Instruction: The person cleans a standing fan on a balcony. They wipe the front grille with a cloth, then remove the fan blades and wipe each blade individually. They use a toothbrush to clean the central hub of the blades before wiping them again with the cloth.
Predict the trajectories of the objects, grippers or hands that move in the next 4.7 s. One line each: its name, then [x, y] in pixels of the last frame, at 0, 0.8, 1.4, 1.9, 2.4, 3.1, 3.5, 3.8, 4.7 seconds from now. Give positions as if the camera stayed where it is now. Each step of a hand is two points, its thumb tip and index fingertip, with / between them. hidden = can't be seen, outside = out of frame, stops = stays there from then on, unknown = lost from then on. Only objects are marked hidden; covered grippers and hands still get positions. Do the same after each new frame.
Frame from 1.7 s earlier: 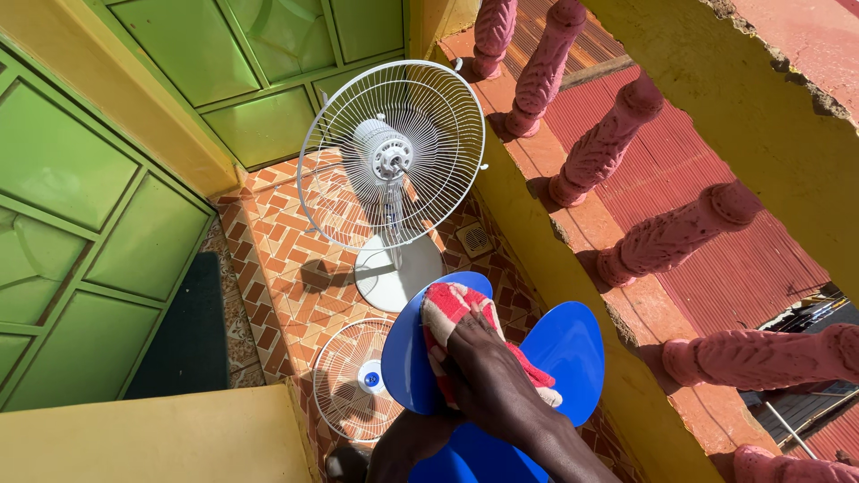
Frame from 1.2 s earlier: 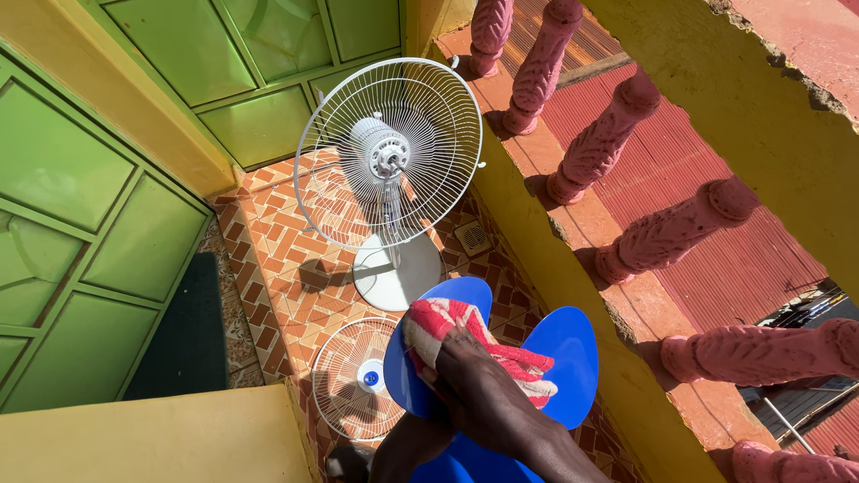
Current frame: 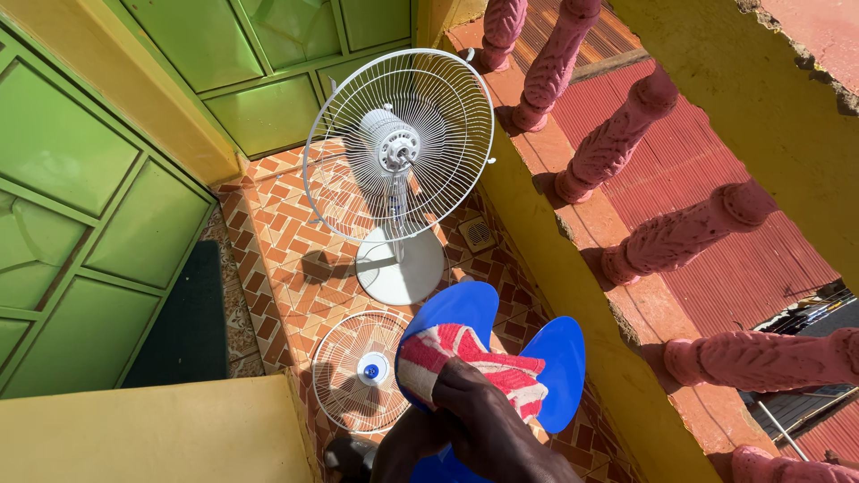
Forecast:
blue three-blade fan propeller: [486, 400] [524, 416] [521, 411] [522, 415] [523, 439] [519, 450] [519, 459] [517, 467] [474, 383]
red and white checked cloth: [470, 362] [495, 325] [579, 302] [594, 303] [560, 347] [545, 355] [545, 359] [553, 366] [512, 319]
left hand: [463, 417]/[460, 391] [495, 424]/[491, 396] [508, 421]/[512, 389] [510, 425]/[503, 391] [510, 453]/[512, 423] [506, 462]/[507, 426] [503, 471]/[512, 430] [492, 472]/[503, 424] [459, 393]/[456, 371]
right hand: [435, 408]/[430, 389] [466, 365]/[456, 329] [580, 288]/[580, 270] [606, 292]/[595, 269] [530, 328]/[532, 321] [531, 335]/[547, 339] [547, 351]/[546, 341] [527, 347]/[534, 331] [564, 305]/[549, 284]

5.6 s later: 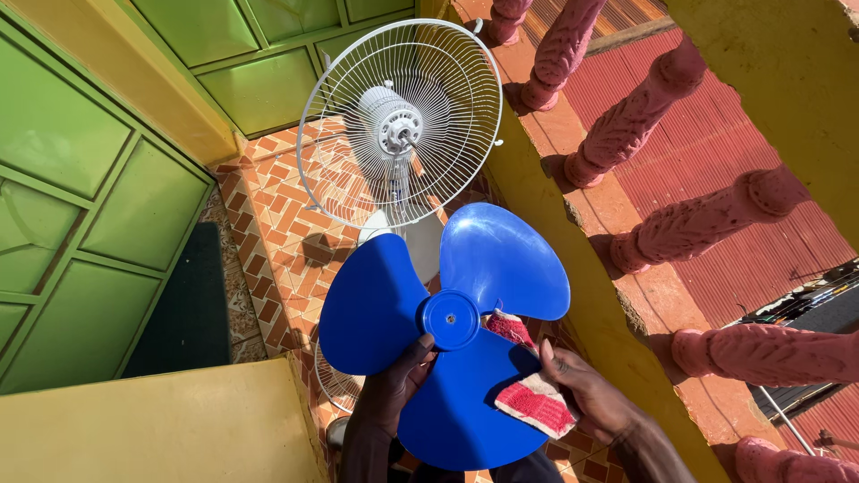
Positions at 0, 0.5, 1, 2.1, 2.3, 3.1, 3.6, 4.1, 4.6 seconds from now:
blue three-blade fan propeller: [450, 322] [472, 303] [546, 277] [430, 275] [445, 280] [450, 290] [431, 295] [333, 294] [285, 357]
red and white checked cloth: [532, 389] [546, 362] [534, 377] [577, 335] [480, 298] [482, 311] [464, 285] [464, 288] [418, 317]
left hand: [428, 337]/[427, 322] [431, 343]/[444, 318] [466, 320]/[477, 325] [438, 287]/[428, 271] [464, 302]/[460, 286] [482, 339]/[480, 321] [451, 326]/[448, 310] [351, 306]/[346, 303] [303, 359]/[297, 363]
right hand: [535, 346]/[516, 349] [534, 335]/[509, 334] [574, 354]/[548, 345] [578, 340]/[573, 316] [514, 365]/[502, 298] [495, 342]/[494, 305] [462, 298]/[474, 283] [476, 276]/[469, 266] [415, 304]/[412, 310]

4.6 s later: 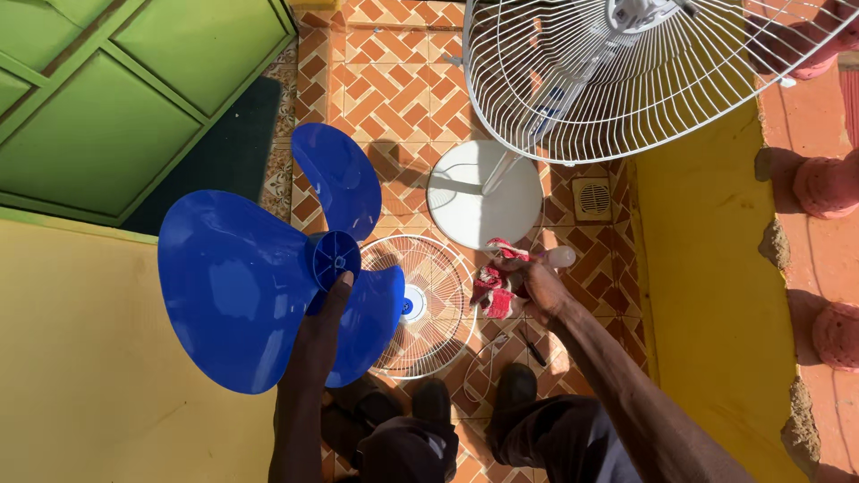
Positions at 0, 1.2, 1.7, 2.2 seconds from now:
blue three-blade fan propeller: [322, 263] [380, 310] [411, 313] [397, 328]
red and white checked cloth: [499, 279] hidden [457, 292] [454, 304]
small blue fan blade cap: hidden [455, 268] [446, 271] [433, 287]
left hand: [348, 281]/[336, 279] [377, 311]/[371, 310] [403, 318]/[402, 334] [423, 278]/[443, 284]
right hand: [503, 262]/[494, 266] [447, 283]/[456, 265] [441, 289]/[446, 265] [436, 308]/[439, 259]

